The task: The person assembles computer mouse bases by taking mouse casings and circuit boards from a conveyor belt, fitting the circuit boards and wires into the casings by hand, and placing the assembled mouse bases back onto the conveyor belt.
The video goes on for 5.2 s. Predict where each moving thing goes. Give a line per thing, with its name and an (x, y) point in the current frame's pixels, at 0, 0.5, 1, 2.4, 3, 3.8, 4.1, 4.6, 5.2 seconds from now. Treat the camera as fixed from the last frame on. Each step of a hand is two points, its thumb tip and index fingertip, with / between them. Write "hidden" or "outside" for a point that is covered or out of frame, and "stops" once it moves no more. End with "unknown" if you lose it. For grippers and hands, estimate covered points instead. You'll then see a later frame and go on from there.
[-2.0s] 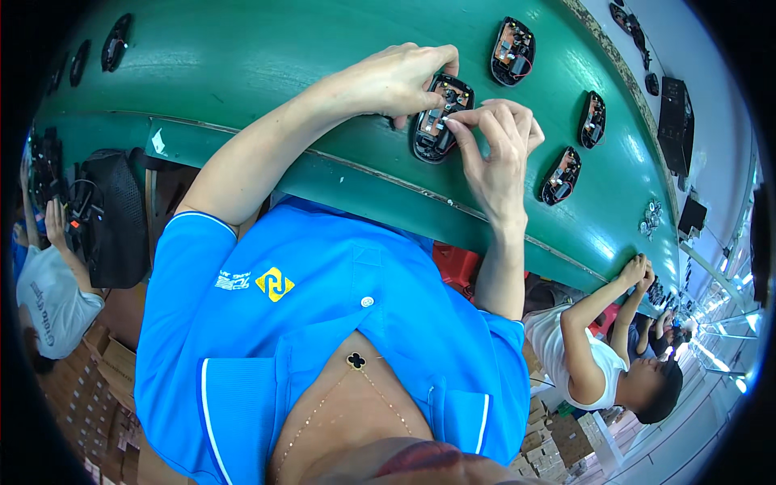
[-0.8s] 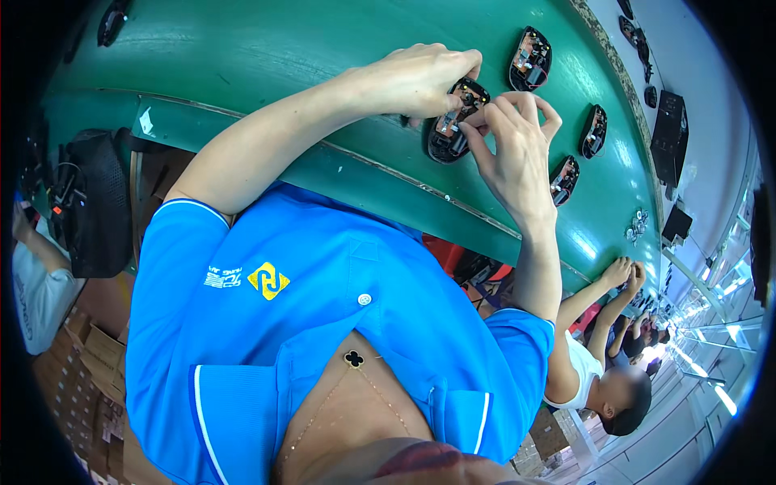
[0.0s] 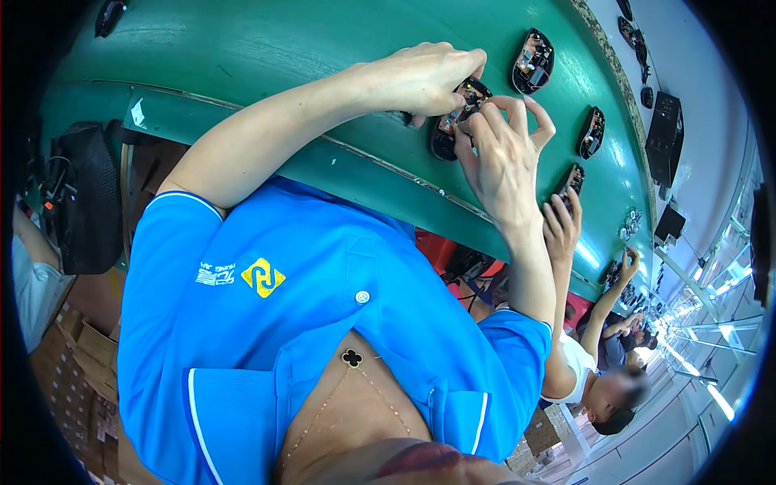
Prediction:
black mouse base with circuit board: (457, 119) (455, 114) (461, 113) (468, 107) (471, 146) hidden hidden (524, 168) (524, 168)
black mouse casing: (112, 15) (112, 15) (112, 15) (112, 15) (112, 15) (102, 47) (240, 67) (343, 126) (411, 77)
left hand: (452, 101)/(462, 86) (455, 101)/(463, 83) (445, 97)/(462, 83) (446, 92)/(460, 79) (453, 170)/(457, 133) unknown
right hand: (461, 131)/(466, 129) (458, 131)/(470, 133) (454, 122)/(464, 119) (455, 120)/(479, 114) (464, 191)/(490, 183) (472, 314)/(501, 292) (429, 356)/(458, 357) (288, 221)/(342, 114) (443, 102)/(510, 56)

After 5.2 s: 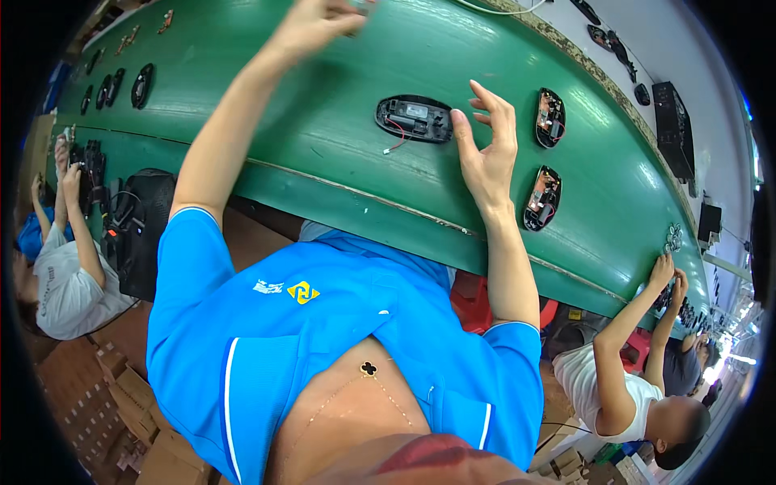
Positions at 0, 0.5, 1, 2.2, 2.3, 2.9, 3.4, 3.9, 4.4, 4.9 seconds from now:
black mouse casing: (416, 119) (416, 119) (432, 98) (401, 86) (412, 88) (454, 110) (451, 114) (445, 113) (450, 115) (450, 117)
copper-colored circuit board: (359, 10) (509, 105) (489, 92) (402, 73) (415, 75) (457, 96) (452, 103) stops
left hand: (360, 25)/(367, 10) (481, 92)/(484, 65) (426, 87)/(431, 76) (380, 66)/(390, 64) (390, 67)/(401, 65) (449, 92)/(455, 85) (448, 98)/(453, 84) stops
right hand: (444, 124)/(477, 82) (488, 121)/(515, 89) (483, 118)/(495, 92) (423, 99)/(415, 68) (433, 101)/(427, 68) (476, 120)/(478, 83) (464, 110)/(462, 95) (451, 106)/(455, 103) (469, 142)/(475, 136) (450, 114)/(452, 101)

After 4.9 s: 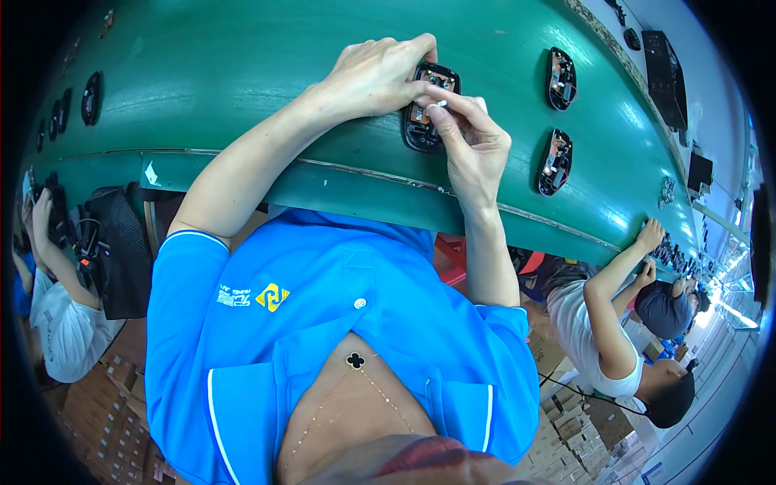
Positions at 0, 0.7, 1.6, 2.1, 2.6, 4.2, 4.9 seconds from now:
black mouse casing: (430, 108) (425, 106) (423, 107) (423, 111) (422, 108) (532, 199) (552, 196)
copper-colored circuit board: (428, 98) (410, 99) (395, 102) (394, 113) (388, 110) (529, 272) (526, 115)
black mouse casing: (92, 98) (92, 98) (92, 98) (92, 98) (92, 98) (74, 148) (216, 61)
left hand: (420, 83)/(423, 62) (406, 82)/(407, 62) (395, 84)/(394, 63) (384, 87)/(383, 72) (377, 88)/(377, 72) (62, 183)/(37, 223) (198, 145)/(113, 110)
right hand: (432, 113)/(434, 93) (418, 116)/(419, 111) (401, 111)/(402, 103) (398, 116)/(410, 112) (389, 120)/(400, 116) (500, 278)/(550, 224) (552, 252)/(597, 209)

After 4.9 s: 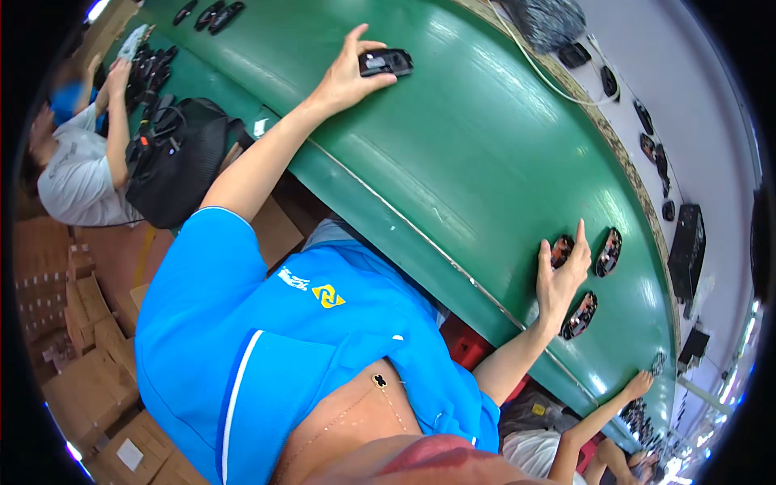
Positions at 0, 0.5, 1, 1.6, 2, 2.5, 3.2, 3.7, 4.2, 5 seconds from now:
black mouse casing: (384, 63) (473, 179) (457, 163) (483, 170) (530, 220) (530, 220) (531, 217) (530, 217) (530, 215) (519, 222)
copper-colored circuit board: hidden hidden hidden outside (627, 242) (596, 223) (564, 215) (564, 215) (564, 214) (551, 214)
left hand: (391, 82)/(365, 30) (464, 196)/(503, 140) outside (450, 2)/outside (631, 241)/(632, 231) (583, 240)/(605, 201) (539, 241)/(579, 196) (542, 240)/(580, 197) (555, 215)/(576, 191) (551, 207)/(562, 199)
right hand: (545, 249)/(578, 224) (489, 175)/(486, 165) (480, 126)/(477, 115) (548, 167)/(556, 153) (612, 255)/(635, 249) (587, 242)/(604, 220) (565, 236)/(571, 210) (563, 237)/(571, 211) (568, 232)/(576, 213) (560, 221)/(566, 203)

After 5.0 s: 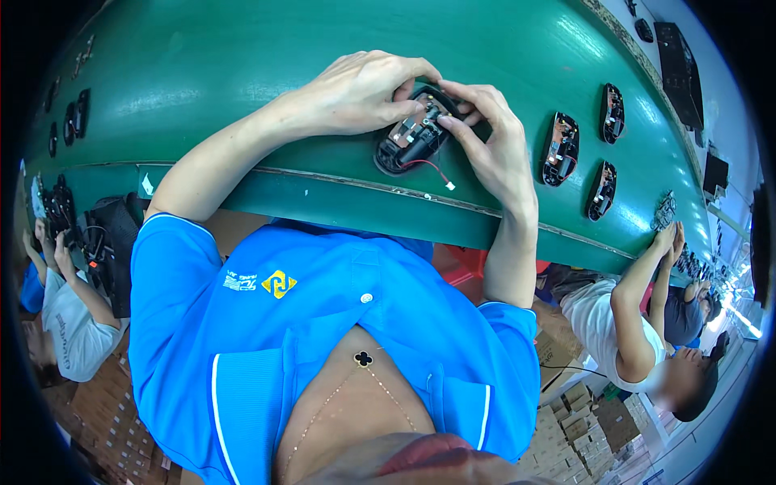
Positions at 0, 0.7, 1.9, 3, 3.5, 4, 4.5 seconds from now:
black mouse casing: (416, 130) (392, 136) (398, 136) (405, 134) stops
copper-colored circuit board: (418, 121) (350, 141) (353, 141) (369, 144) (369, 143) (378, 143) (380, 137)
left hand: (411, 110)/(432, 84) (349, 119)/(356, 101) (352, 127)/(354, 103) (364, 125)/(367, 102) (369, 127)/(373, 103) (376, 126)/(380, 104) (372, 121)/(379, 98)
right hand: (441, 127)/(439, 88) (348, 153)/(354, 133) (346, 173)/(338, 160) (377, 193)/(395, 171) (357, 174)/(349, 162) (365, 176)/(360, 164) (394, 181)/(412, 163)

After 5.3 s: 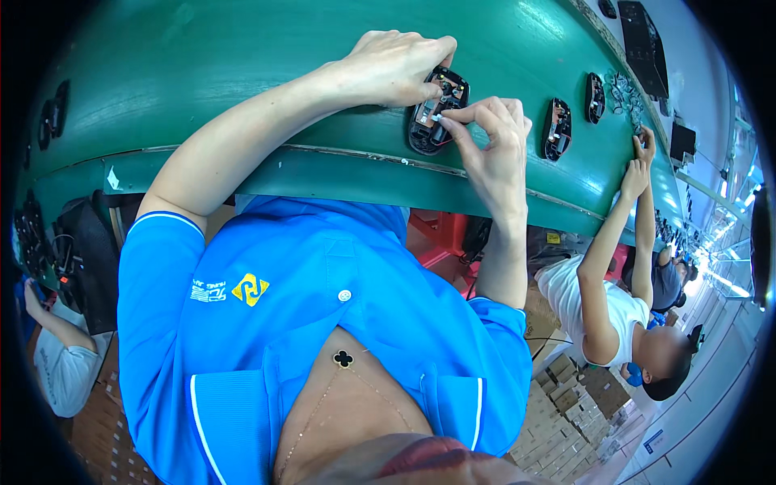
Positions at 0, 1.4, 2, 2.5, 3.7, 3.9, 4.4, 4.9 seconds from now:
black mouse casing: (438, 110) (438, 113) (451, 118) (457, 112) hidden hidden (531, 173) (531, 173)
copper-colored circuit board: (435, 103) (433, 107) (452, 112) (469, 110) hidden hidden hidden (502, 374)
black mouse casing: (59, 108) (59, 108) (59, 108) (59, 108) (134, 80) (239, 67) stops
left hand: (429, 87)/(432, 66) (427, 89)/(430, 67) (450, 99)/(455, 74) (460, 91)/(462, 64) (78, 178)/(57, 149) unknown
right hand: (445, 125)/(449, 117) (443, 122)/(449, 114) (449, 133)/(460, 122) (455, 123)/(477, 101) (445, 242)/(492, 205) (453, 224)/(499, 180) (380, 174)/(367, 100) (355, 284)/(326, 286)

